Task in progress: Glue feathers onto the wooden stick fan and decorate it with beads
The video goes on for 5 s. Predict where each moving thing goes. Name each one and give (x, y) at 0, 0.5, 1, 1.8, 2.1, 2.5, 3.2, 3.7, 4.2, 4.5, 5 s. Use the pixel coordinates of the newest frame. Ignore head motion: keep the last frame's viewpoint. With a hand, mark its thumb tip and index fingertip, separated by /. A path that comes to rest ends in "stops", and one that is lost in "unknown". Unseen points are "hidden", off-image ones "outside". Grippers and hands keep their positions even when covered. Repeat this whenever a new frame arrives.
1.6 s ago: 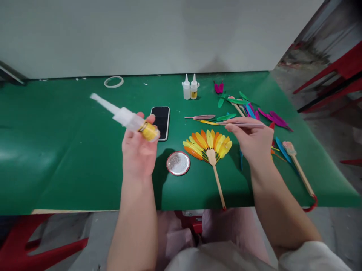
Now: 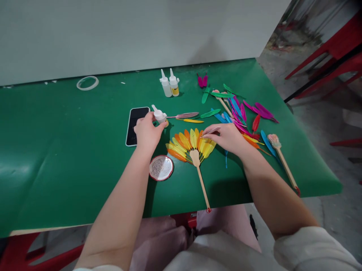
pink metal tweezers: (212, 132) (211, 132) (212, 132) (212, 131) (211, 132) (212, 131) (211, 132) (211, 132) (212, 131) (214, 129) (221, 121)
left hand: (167, 123)/(160, 115) (187, 137)/(193, 134) (194, 141)/(200, 142) (192, 141)/(198, 141) (191, 140)/(199, 140) (192, 141)/(202, 139) (191, 137)/(197, 138) (191, 139)/(200, 138) (190, 137)/(197, 137) (190, 139)/(193, 136) (194, 140)/(191, 139)
right hand: (205, 135)/(202, 138) (205, 136)/(202, 137) (205, 135)/(202, 136) (205, 136)/(203, 137) (205, 137)/(203, 137) (204, 137)/(203, 137) (204, 138)/(203, 138) (203, 138)/(202, 137) (203, 138)/(202, 136) (204, 136)/(202, 133) (209, 126)/(208, 121)

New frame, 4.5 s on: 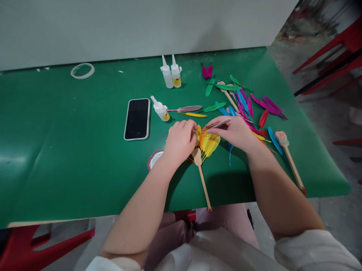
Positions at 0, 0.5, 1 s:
pink metal tweezers: (218, 124) (227, 115) (223, 120)
left hand: (193, 134)/(195, 131) (197, 135)/(194, 134) (174, 131)/(177, 131)
right hand: (207, 131)/(206, 128) (214, 120)/(212, 116) (214, 122)/(213, 127)

